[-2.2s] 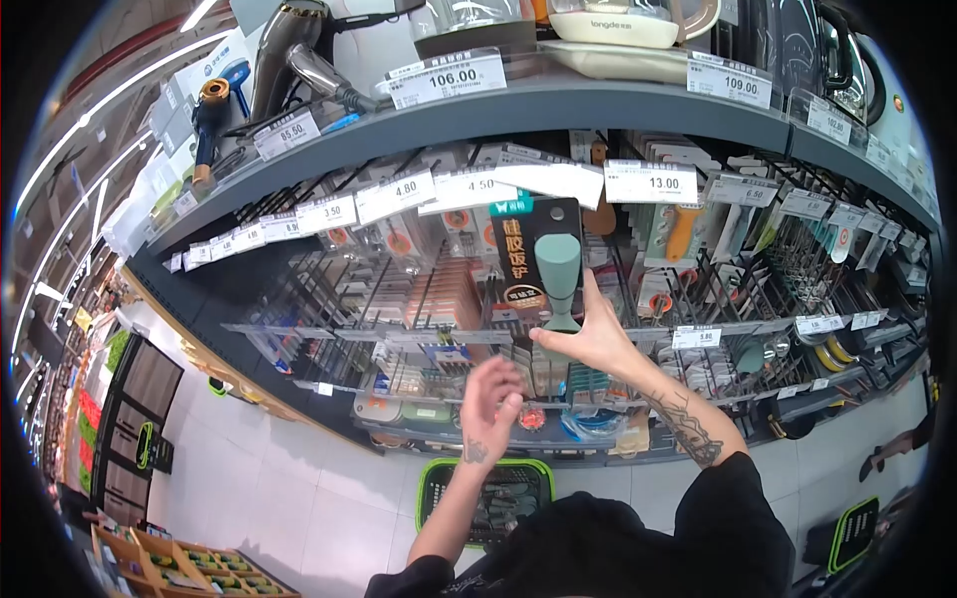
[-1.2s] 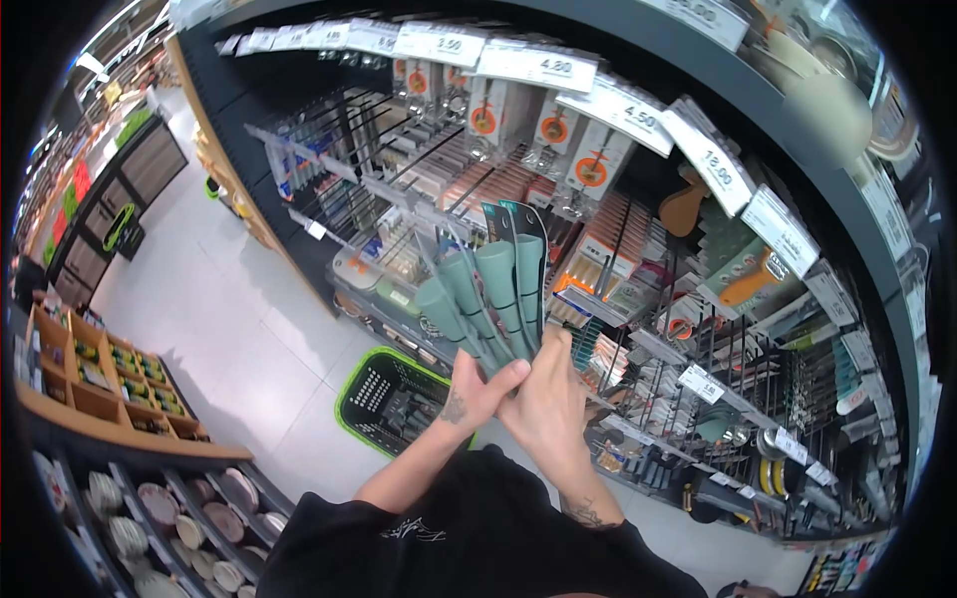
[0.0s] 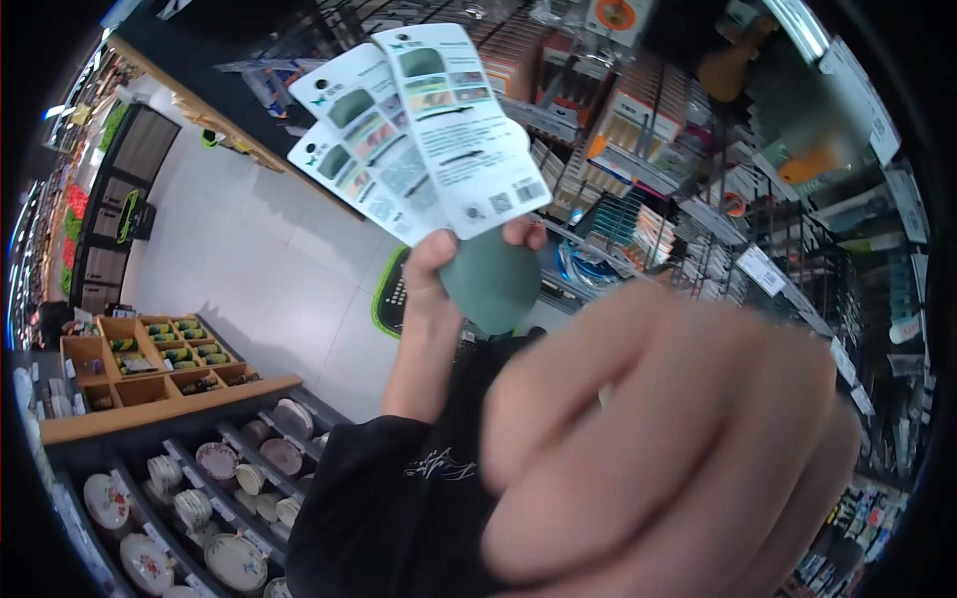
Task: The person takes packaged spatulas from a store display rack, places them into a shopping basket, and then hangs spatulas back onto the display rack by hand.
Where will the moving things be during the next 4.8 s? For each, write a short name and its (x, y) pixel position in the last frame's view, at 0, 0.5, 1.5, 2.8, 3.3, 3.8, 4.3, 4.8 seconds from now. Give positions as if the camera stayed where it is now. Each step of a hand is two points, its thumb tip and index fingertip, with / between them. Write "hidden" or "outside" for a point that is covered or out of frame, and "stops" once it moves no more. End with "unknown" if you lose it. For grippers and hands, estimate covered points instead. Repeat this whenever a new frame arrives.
green silicone rice spatula on card: (467, 164) (477, 172) (528, 170) (587, 219) (599, 213) (647, 217) (654, 223) (649, 211)
green silicone rice spatula on card: (381, 149) (436, 170) (458, 136) (527, 192) (522, 169) (546, 186) (570, 190) (562, 191)
green silicone rice spatula on card: hidden hidden hidden hidden (458, 180) (497, 154) (509, 163) (499, 157)
green silicone rice spatula on card: (359, 187) (369, 196) (392, 179) (473, 201) (431, 182) (463, 184) (460, 185) (439, 182)
left hand: (432, 242)/(500, 165) (518, 219)/(495, 172) (463, 247)/(499, 201) (536, 297)/(565, 275) (535, 295)/(549, 248) (548, 280)/(551, 243) (542, 273)/(536, 228) (535, 269)/(532, 221)
right hand: (488, 406)/(466, 385) (496, 287)/(527, 192) (515, 279)/(506, 224) (565, 235)/(588, 184) (558, 277)/(577, 217) (591, 274)/(618, 218) (592, 269)/(622, 222) (611, 255)/(632, 212)

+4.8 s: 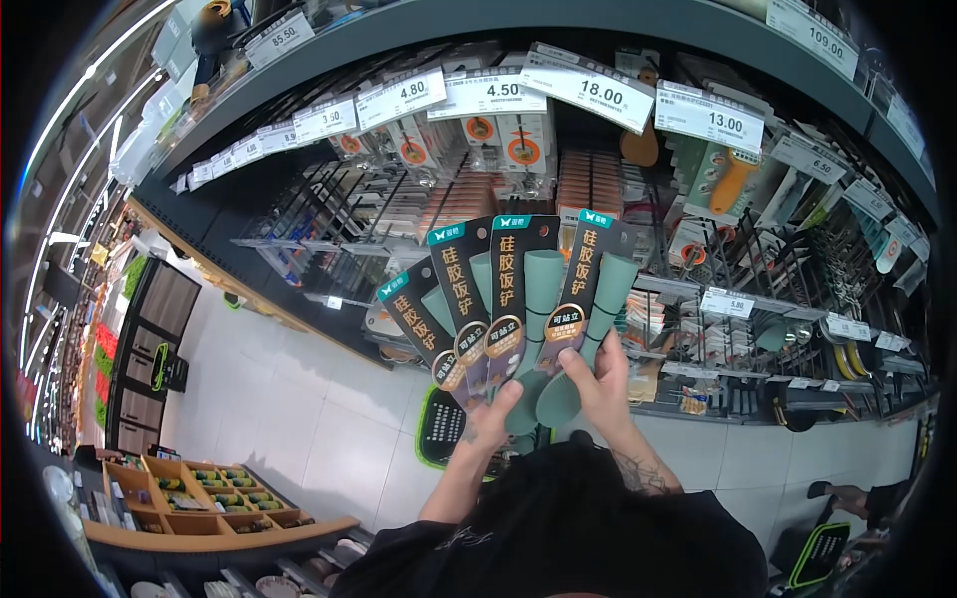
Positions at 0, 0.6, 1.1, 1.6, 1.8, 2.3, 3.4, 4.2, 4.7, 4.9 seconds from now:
green silicone rice spatula on card: (586, 311) (596, 304) (659, 265) (659, 282) (655, 277) (658, 230) (579, 192) (508, 178) (505, 182) (512, 168)
green silicone rice spatula on card: (523, 317) (517, 301) (524, 292) (587, 241) (572, 227) (518, 204) (497, 334) (508, 351) (513, 363) (518, 358)
green silicone rice spatula on card: (470, 306) (475, 309) (468, 282) (530, 222) (508, 203) (443, 186) (441, 322) (464, 342) (475, 354) (477, 349)
green silicone rice spatula on card: (431, 336) (443, 339) (429, 308) (472, 245) (440, 238) (386, 217) (406, 343) (431, 362) (442, 380) (444, 376)
left hand: (517, 383)/(510, 346) (544, 392)/(536, 355) (540, 354)/(548, 333) (581, 313)/(584, 295) (572, 303)/(579, 283) (544, 286)/(548, 247) (483, 401)/(516, 365) (496, 407)/(526, 392) (504, 422)/(530, 407) (501, 418)/(534, 405)
right hand: (565, 356)/(575, 316) (553, 356)/(570, 311) (623, 315)/(625, 288) (627, 329)/(630, 314) (619, 327)/(623, 313) (609, 286)/(608, 268) (587, 239)/(585, 234) (576, 241)/(564, 254) (573, 216)/(566, 220) (565, 200)/(558, 197)

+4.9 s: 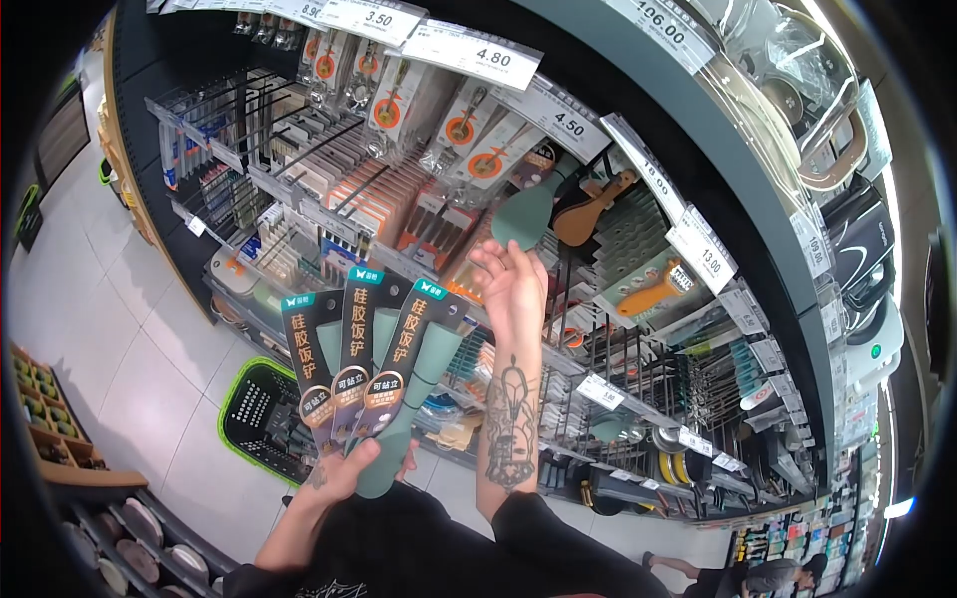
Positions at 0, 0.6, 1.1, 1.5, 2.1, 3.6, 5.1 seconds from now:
green silicone rice spatula on card: (408, 381) (407, 374) (409, 332) (405, 321) (433, 322) (550, 249) (543, 188)
green silicone rice spatula on card: (365, 356) (359, 351) (352, 311) (345, 302) (364, 307) (369, 331) (376, 336)
green silicone rice spatula on card: (317, 374) (311, 366) (307, 332) (296, 326) (301, 320) (309, 326) (314, 334)
left hand: (378, 445)/(408, 437) (377, 433)/(405, 416) (382, 392)/(416, 386) (391, 380)/(416, 374) (405, 388)/(404, 368) (401, 390)/(396, 369) (365, 381)/(398, 372)
right hand: (515, 243)/(507, 237) (530, 253)/(514, 235) (445, 394)/(439, 396) (407, 431)/(417, 435) (418, 431)/(412, 429) (524, 347)/(512, 346) (510, 323)/(492, 312)

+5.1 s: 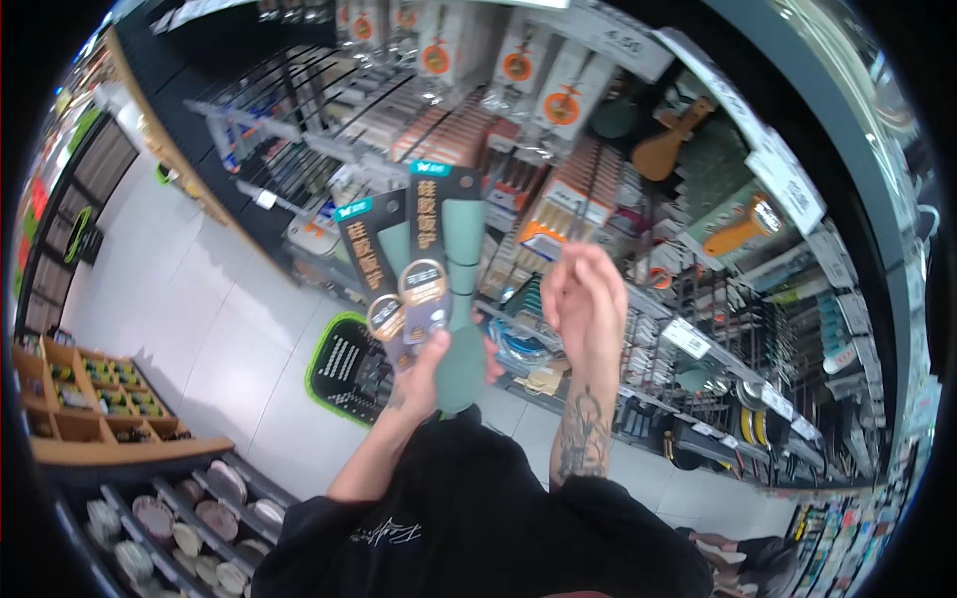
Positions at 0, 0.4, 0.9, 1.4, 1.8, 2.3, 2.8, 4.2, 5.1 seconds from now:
green silicone rice spatula on card: (449, 281) (437, 277) (459, 281) (529, 267) (641, 206) (644, 188) (651, 187) (627, 136) (629, 125)
green silicone rice spatula on card: (384, 284) (374, 285) (372, 306) (410, 305) (413, 296) (420, 298) (429, 294) (421, 300) (473, 283)
left hand: (437, 327)/(474, 317) (438, 320)/(476, 314) (457, 342)/(489, 329) (473, 343)/(470, 315) (474, 334)/(471, 317) (476, 342)/(476, 322) (483, 342)/(483, 324) (469, 345)/(476, 323) (495, 318)/(511, 287)
right hand: (587, 261)/(568, 249) (491, 363)/(499, 372) (483, 383)/(486, 400) (520, 370)/(510, 362) (603, 309)/(595, 297) (619, 289)/(608, 281) (641, 283)/(632, 275) (618, 196)/(610, 185) (492, 381)/(484, 374)

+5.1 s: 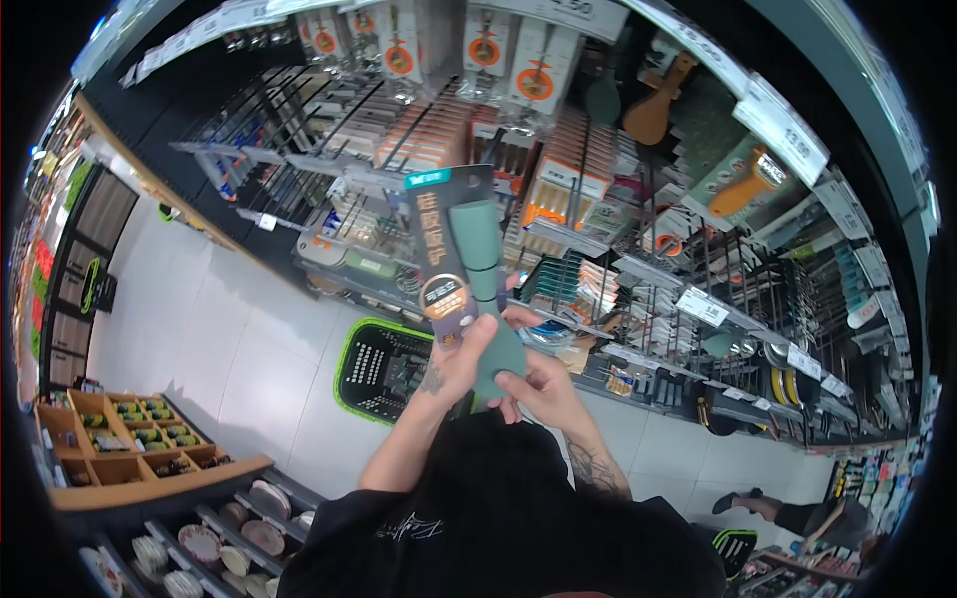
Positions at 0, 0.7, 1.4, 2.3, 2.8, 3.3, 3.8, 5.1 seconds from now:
green silicone rice spatula on card: (467, 281) (625, 194) (619, 165) (597, 107) (601, 95) stops
green silicone rice spatula on card: hidden hidden hidden hidden hidden hidden (391, 384) (411, 379)
left hand: (492, 314)/(508, 279) (519, 347)/(533, 310) (516, 349)/(530, 322) (504, 353)/(516, 324) (482, 354)/(494, 326) (415, 392)/(423, 383) (390, 516)/(396, 518) (416, 435)/(414, 418)
right hand: (501, 376)/(494, 369) (616, 297)/(603, 290) (619, 273)/(604, 268) (596, 183)/(586, 168) (607, 167)/(586, 160) (496, 344)/(475, 362) (490, 433)/(513, 431) (444, 400)/(445, 377)

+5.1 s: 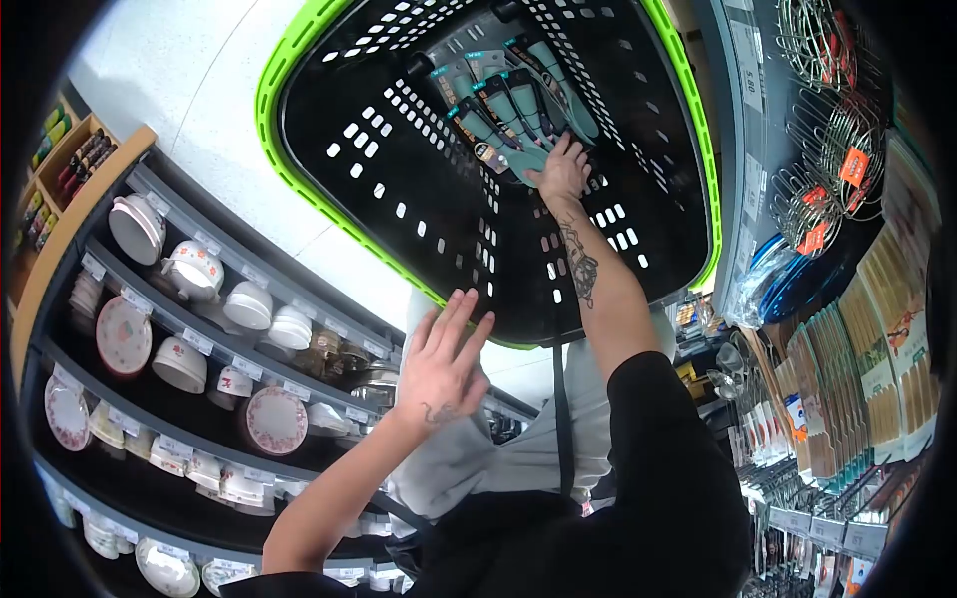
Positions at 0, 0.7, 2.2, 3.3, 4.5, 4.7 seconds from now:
green silicone rice spatula on card: (523, 132) (533, 239) hidden hidden hidden hidden
bunch of carded green spatulas: (496, 129) (485, 183) hidden hidden hidden hidden
left hand: (471, 373)/(491, 318) (489, 391)/(490, 349) outside unknown
right hand: (529, 176)/(567, 138) (536, 247)/(555, 221) outside unknown

